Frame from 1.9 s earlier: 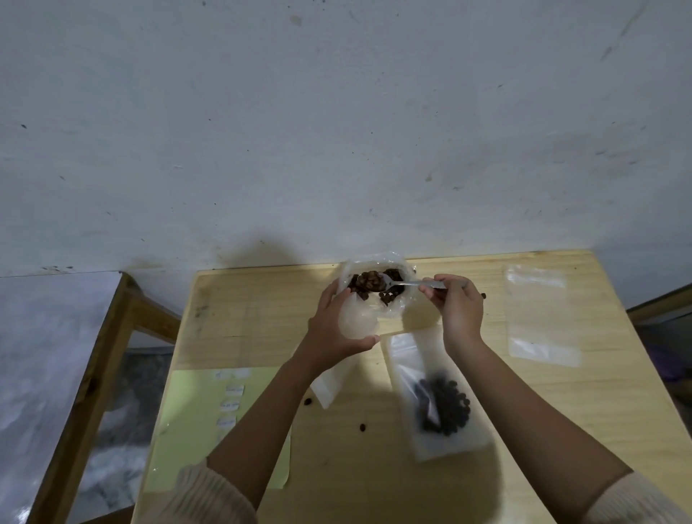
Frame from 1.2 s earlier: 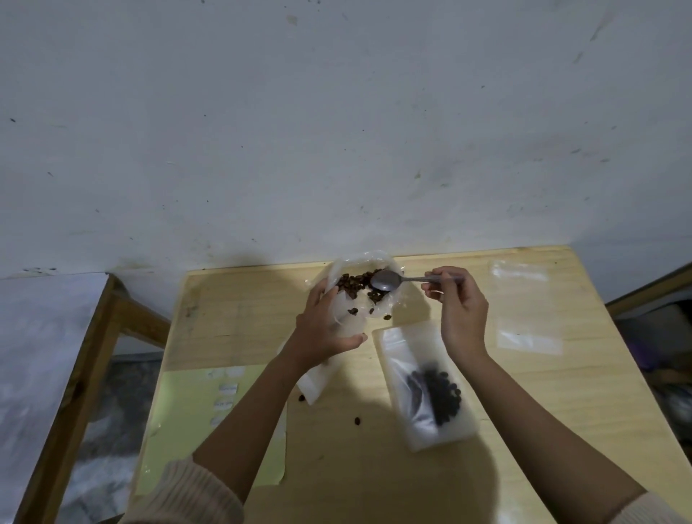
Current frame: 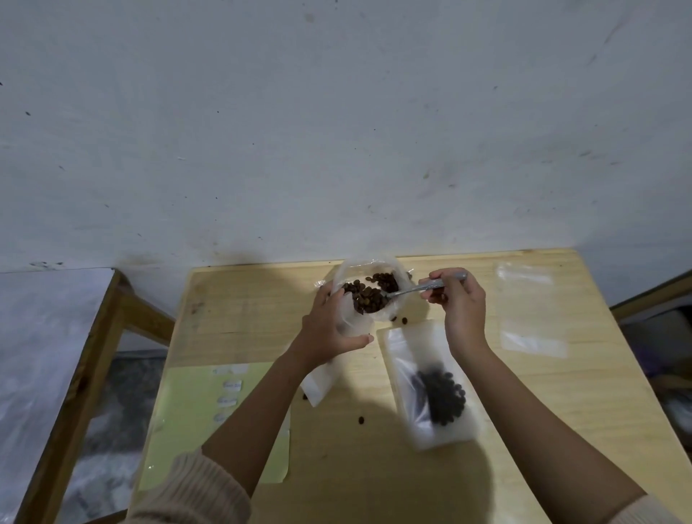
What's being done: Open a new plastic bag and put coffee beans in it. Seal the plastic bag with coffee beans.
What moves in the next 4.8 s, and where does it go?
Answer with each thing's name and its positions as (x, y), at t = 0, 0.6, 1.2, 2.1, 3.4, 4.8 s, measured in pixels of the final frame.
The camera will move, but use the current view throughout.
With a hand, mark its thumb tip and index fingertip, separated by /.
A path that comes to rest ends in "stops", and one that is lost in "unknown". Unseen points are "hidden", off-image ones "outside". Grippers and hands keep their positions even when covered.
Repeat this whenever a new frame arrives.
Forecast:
metal spoon: (404, 292) (397, 294) (392, 298) (414, 290) hidden hidden
translucent zip pouch: (333, 351) (335, 356) (337, 357) (334, 350) (348, 329) (373, 331)
left hand: (379, 339)/(348, 289) (377, 346)/(356, 292) (378, 343)/(355, 289) (371, 338)/(350, 285) (380, 319)/(332, 268) (353, 292)/(350, 281)
right hand: (443, 278)/(432, 279) (427, 296)/(414, 290) (416, 300)/(407, 293) (458, 287)/(444, 285) (365, 296)/(360, 300) (398, 299)/(406, 289)

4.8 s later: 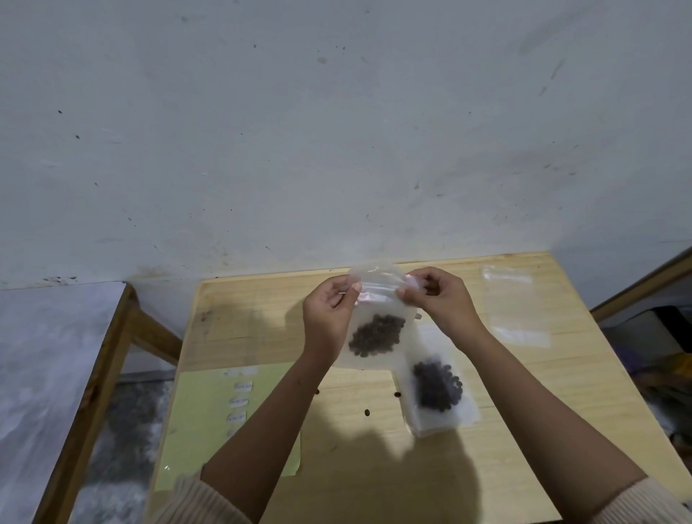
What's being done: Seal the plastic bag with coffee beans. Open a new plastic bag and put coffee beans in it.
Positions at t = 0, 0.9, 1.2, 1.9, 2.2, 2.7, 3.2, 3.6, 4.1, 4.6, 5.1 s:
translucent zip pouch: (376, 322) (419, 322) (433, 323) (432, 330) (423, 326) (440, 352) (437, 376) stops
translucent zip pouch: (516, 307) (516, 307) (516, 307) (516, 307) (516, 307) (516, 307) (516, 307) (516, 307) (516, 307) (522, 311) (534, 300)
left hand: (358, 288)/(355, 279) (399, 292)/(397, 276) (417, 290)/(416, 276) (415, 300)/(415, 288) (408, 293)/(410, 280) (413, 312)/(407, 300) (406, 336)/(397, 330) (403, 336)/(395, 324) (483, 290)/(480, 279) (509, 319)/(490, 298) (511, 302)/(484, 273)
right hand: (397, 293)/(404, 283) (426, 300)/(432, 300) (433, 297)/(436, 293) (424, 303)/(434, 305) (434, 302)/(441, 290) (460, 318)/(463, 309) (450, 332)/(453, 321) (444, 335)/(444, 318) (514, 300)/(510, 288) (534, 309)/(534, 297) (557, 284)/(543, 265)

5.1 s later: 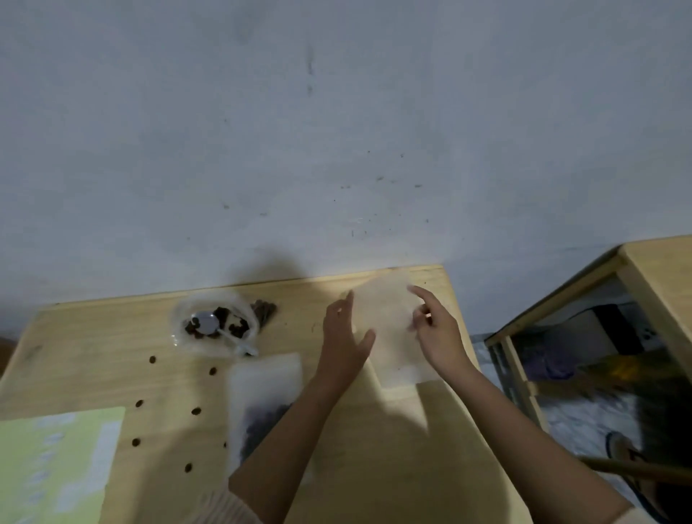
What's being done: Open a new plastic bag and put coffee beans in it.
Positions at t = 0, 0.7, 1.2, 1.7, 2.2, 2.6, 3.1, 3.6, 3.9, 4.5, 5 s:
translucent zip pouch: (395, 327) (155, 344) (66, 373) (80, 372) (127, 341) (131, 346) (126, 360) (116, 361) (108, 366) (92, 388) (162, 368)
left hand: (372, 330)/(349, 294) (112, 317)/(121, 310) (59, 354)/(67, 337) (73, 349)/(86, 336) (104, 337)/(107, 346) (114, 335)/(123, 344) (150, 405)/(102, 295) (143, 392)/(103, 300) (140, 385)/(96, 308) (115, 392)/(107, 328) (184, 375)/(171, 319)
right hand: (418, 310)/(405, 287) (191, 305)/(180, 286) (57, 337)/(71, 333) (82, 332)/(82, 337) (163, 334)/(145, 344) (163, 323)/(152, 320) (160, 324)/(119, 336) (102, 367)/(124, 353) (89, 375)/(103, 346) (153, 322)/(152, 333) (245, 348)/(252, 352)

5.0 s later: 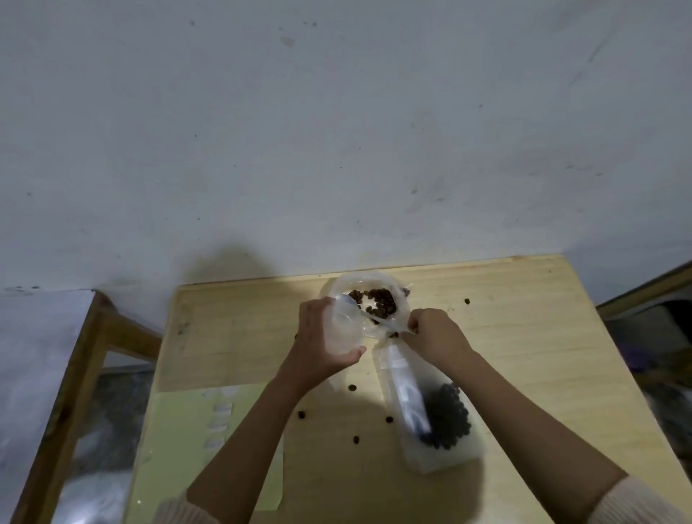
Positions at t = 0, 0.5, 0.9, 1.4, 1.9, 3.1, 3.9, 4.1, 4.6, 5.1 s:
metal spoon: (378, 320) (382, 285) (376, 281) (396, 278) (388, 304) (407, 285) (389, 301) (400, 295) (398, 297) (397, 302)
translucent zip pouch: (339, 346) (335, 365) (331, 361) (322, 355) (331, 357) (327, 359) (324, 356) (326, 354) (331, 357) (321, 360)
left hand: (364, 353)/(337, 300) (369, 342)/(347, 295) (367, 342)/(342, 289) (360, 344)/(343, 289) (367, 339)/(349, 286) (368, 344)/(345, 291) (363, 339)/(347, 287) (363, 341)/(346, 289) (367, 344)/(348, 294) (359, 345)/(338, 292)
right hand: (402, 330)/(411, 334) (401, 277)/(404, 283) (391, 274)/(383, 271) (405, 292)/(398, 274) (416, 310)/(407, 303) (420, 292)/(410, 283) (416, 306)/(414, 299) (432, 298)/(426, 292) (427, 285)/(417, 285) (423, 294)/(412, 293)

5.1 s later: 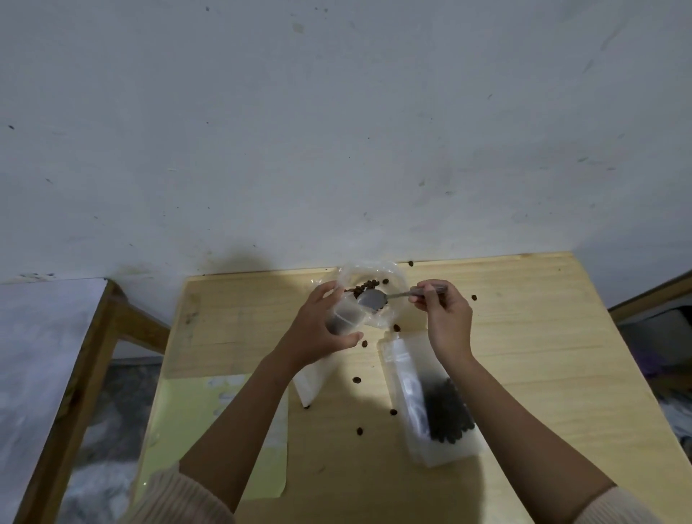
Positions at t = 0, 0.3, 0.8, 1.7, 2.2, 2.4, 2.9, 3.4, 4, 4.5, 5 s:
metal spoon: (402, 295) (400, 280) (406, 272) (396, 292) (403, 292) (398, 291) (407, 293) (410, 272) (395, 300) (397, 295) (395, 292)
translucent zip pouch: (325, 351) (322, 347) (323, 333) (325, 347) (333, 348) (334, 348) (327, 350) (338, 336) (329, 347) stops
left hand: (364, 337)/(344, 284) (359, 331)/(341, 279) (360, 319)/(342, 266) (364, 335)/(350, 282) (371, 332)/(346, 283) (369, 331)/(344, 282) (365, 332)/(345, 282) (371, 311)/(349, 275) (367, 331)/(351, 280) (363, 332)/(344, 283) (366, 333)/(342, 285)
right hand: (428, 287)/(418, 286) (421, 284)/(412, 278) (424, 283)/(417, 272) (428, 302)/(423, 292) (440, 283)/(429, 282) (425, 279)/(416, 280) (430, 289)/(421, 287) (420, 292)/(419, 274) (419, 311)/(419, 303) (428, 305)/(424, 300) (433, 280)/(422, 279)

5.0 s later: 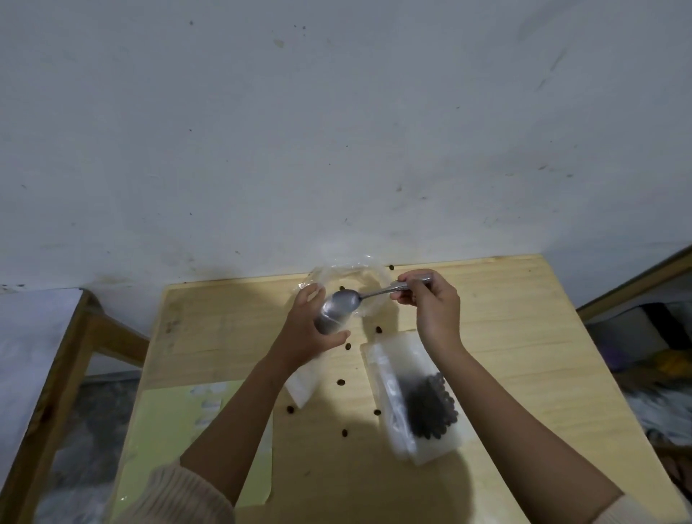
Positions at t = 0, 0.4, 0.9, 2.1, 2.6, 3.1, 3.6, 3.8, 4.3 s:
metal spoon: (376, 293) (386, 280) (381, 301) (362, 298) (379, 294) (435, 293) (432, 302) (435, 307) (432, 308)
translucent zip pouch: (315, 352) (301, 349) (308, 342) (304, 348) (303, 352) (301, 353) (316, 354) (320, 356) (327, 360)
left hand: (349, 334)/(325, 289) (336, 328)/(318, 284) (344, 324)/(321, 280) (337, 333)/(321, 286) (340, 335)/(315, 287) (340, 338)/(313, 288) (348, 337)/(316, 289) (353, 337)/(322, 289) (360, 341)/(322, 292)
right hand: (413, 281)/(402, 280) (407, 287)/(399, 281) (412, 306)/(404, 301) (392, 311)/(387, 301) (416, 289)/(410, 286) (484, 301)/(469, 297) (449, 326)/(443, 311) (451, 327)/(443, 318) (448, 334)/(438, 322)

